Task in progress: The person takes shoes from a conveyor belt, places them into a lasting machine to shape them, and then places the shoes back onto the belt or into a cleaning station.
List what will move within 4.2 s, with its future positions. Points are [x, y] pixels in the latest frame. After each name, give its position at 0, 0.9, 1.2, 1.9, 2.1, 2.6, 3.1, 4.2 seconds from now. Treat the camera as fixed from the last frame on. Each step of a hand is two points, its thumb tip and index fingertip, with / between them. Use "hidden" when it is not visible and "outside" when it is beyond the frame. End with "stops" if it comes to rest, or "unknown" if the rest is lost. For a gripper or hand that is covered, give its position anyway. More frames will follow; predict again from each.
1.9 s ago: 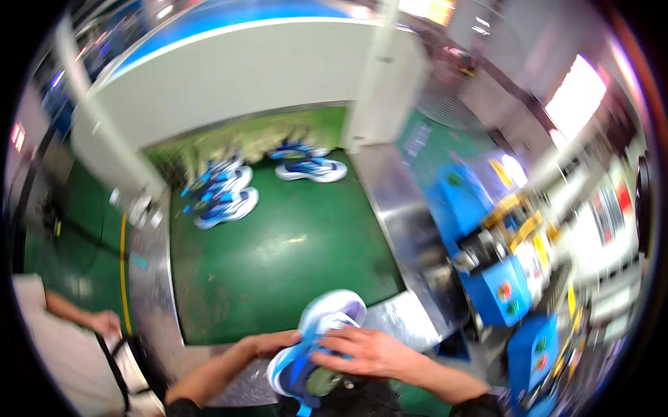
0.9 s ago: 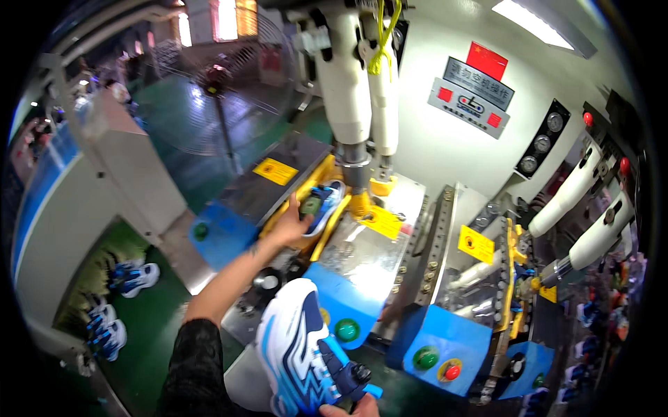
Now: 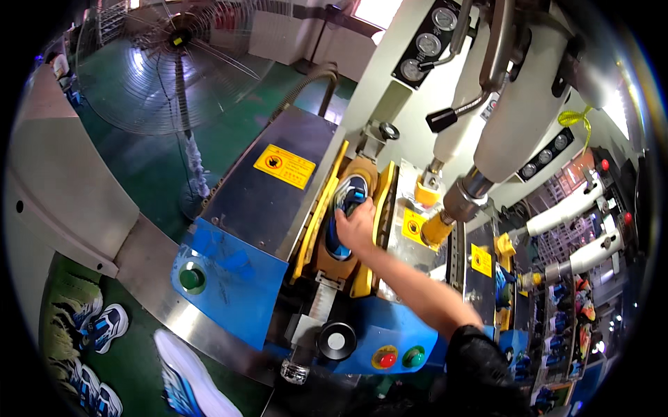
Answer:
blue and white sneaker: [347, 214] [361, 213] stops
blue and white sneaker: [193, 381] outside outside outside hidden hidden hidden hidden
blue and white sneaker: [107, 401] [107, 401] [107, 401] [107, 401] [107, 401] [107, 401] [115, 412] outside
left hand: outside/[192, 406] outside outside outside unknown
right hand: [340, 209]/[364, 198] [397, 391]/[408, 363] outside outside outside [122, 415]/[102, 398] [122, 412]/[109, 397] outside

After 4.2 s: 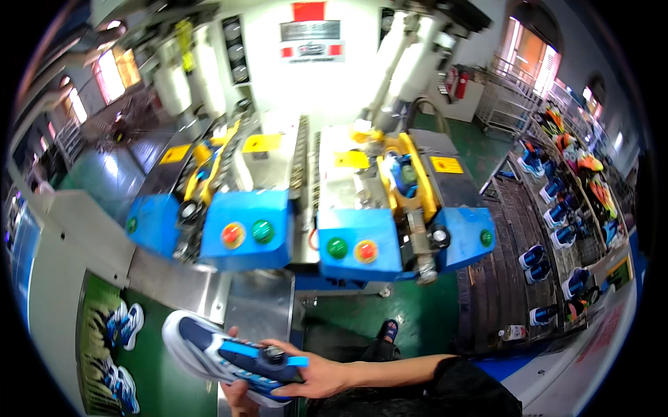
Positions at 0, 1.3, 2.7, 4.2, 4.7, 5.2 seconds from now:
blue and white sneaker: [235, 357] [419, 175] [396, 191] hidden hidden hidden
blue and white sneaker: [402, 175] [331, 311] [291, 402] outside hidden hidden
left hand: [248, 374]/[245, 347] [344, 303]/[320, 284] [291, 405]/[284, 400] unknown
right hand: [283, 390]/[266, 343] [419, 161]/[416, 170] [305, 361]/[295, 352] unknown

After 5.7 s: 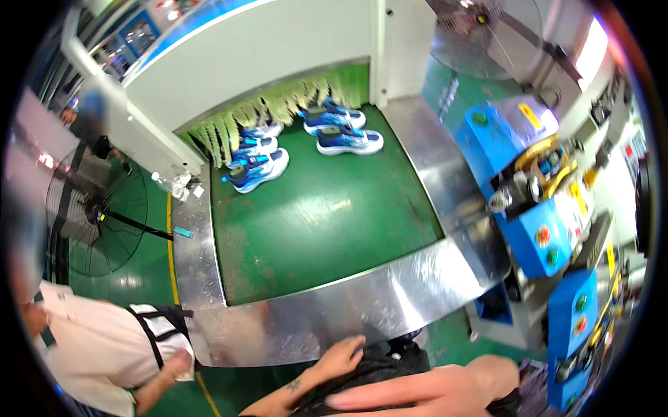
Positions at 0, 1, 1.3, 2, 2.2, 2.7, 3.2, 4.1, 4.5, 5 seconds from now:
blue and white sneaker: [545, 164] [545, 164] [545, 164] [545, 164] [545, 164] [545, 164] [545, 164] [508, 147] [410, 207] [435, 258]
blue and white sneaker: [349, 141] [349, 141] [349, 141] [337, 143] [329, 160] [377, 262] [519, 300] [559, 186] [547, 170] [545, 173]
left hand: [361, 352]/[363, 339] [375, 396]/[391, 400] [360, 380]/[357, 390] [271, 242]/[261, 229] [266, 245]/[259, 235] [345, 259]/[363, 260] [494, 280]/[483, 257] [498, 147]/[485, 136] [404, 214]/[395, 216] [434, 286]/[424, 259]
right hand: outside [458, 337]/[455, 327] [411, 336]/[407, 324] [342, 146]/[334, 122] [332, 163]/[337, 146] [397, 302]/[387, 270] [517, 322]/[518, 303] [570, 192]/[560, 197] [551, 164]/[552, 171] [543, 166]/[557, 172]

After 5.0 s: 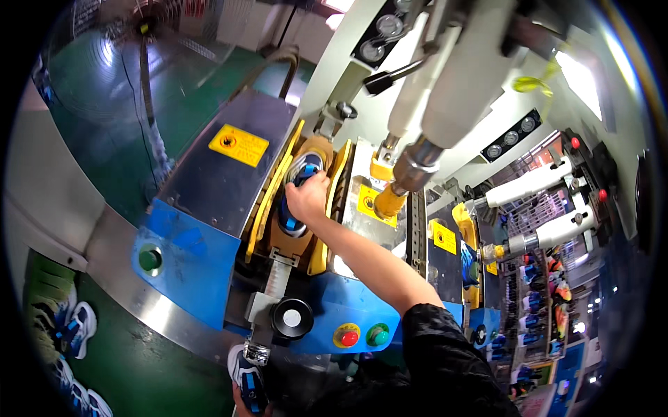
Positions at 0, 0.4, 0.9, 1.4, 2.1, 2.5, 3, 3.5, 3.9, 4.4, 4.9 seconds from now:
blue and white sneaker: [248, 381] [258, 385] outside outside stops
blue and white sneaker: [470, 265] [470, 265] [470, 265] [470, 265] [470, 265] [470, 265] [470, 265] [448, 256] [489, 313] outside [357, 393]
blue and white sneaker: [301, 193] [323, 200] [323, 200] [323, 200] [323, 200] [323, 200] [323, 200] hidden hidden hidden hidden
blue and white sneaker: hidden hidden hidden hidden outside outside [474, 382] [504, 345] [493, 321] [450, 257] [466, 263]
left hand: [273, 405]/[242, 388] [274, 397]/[248, 384] outside outside outside outside [448, 396]/[435, 377] [454, 261]/[445, 240] [493, 321]/[474, 301] outside [339, 402]/[333, 397]
right hand: [292, 186]/[320, 174] [348, 322]/[358, 282] outside/[337, 411] outside/[262, 415] outside unknown

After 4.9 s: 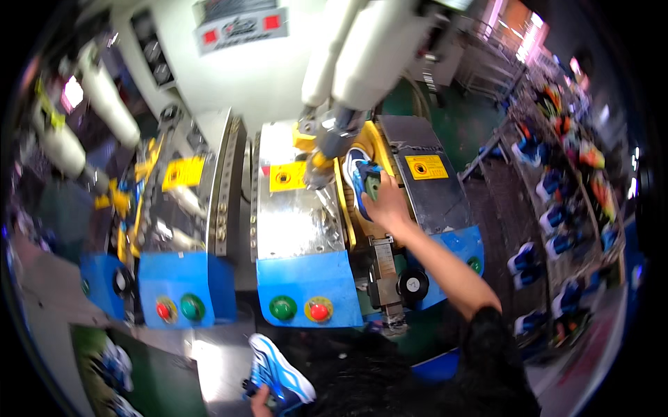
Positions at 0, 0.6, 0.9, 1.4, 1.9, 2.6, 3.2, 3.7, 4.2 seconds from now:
blue and white sneaker: [278, 375] outside outside outside outside hidden hidden hidden hidden
blue and white sneaker: [363, 182] hidden hidden hidden [460, 162] stops
blue and white sneaker: [115, 365] [115, 365] [115, 365] [115, 365] [115, 365] [115, 365] [115, 365] [119, 363] outside
left hand: [258, 385]/[263, 381] outside outside outside outside unknown
right hand: [359, 194]/[374, 175] [269, 403]/[259, 399] outside outside outside unknown

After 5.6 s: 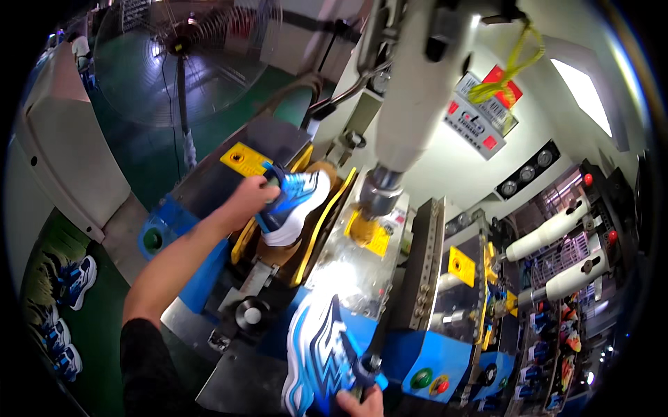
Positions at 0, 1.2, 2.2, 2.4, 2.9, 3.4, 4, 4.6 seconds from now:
blue and white sneaker: [292, 203] [222, 369] outside outside outside outside hidden hidden
blue and white sneaker: [326, 360] [298, 214] [293, 230] [293, 230] [293, 230] [293, 230] [293, 230] hidden
blue and white sneaker: [66, 362] [66, 362] [66, 362] [66, 362] [66, 362] [83, 382] hidden outside
left hand: [275, 191]/[269, 188] [232, 398]/[213, 376] outside outside outside [105, 414]/[95, 410] unknown
right hand: [340, 387]/[344, 375] [286, 204]/[316, 194] unknown

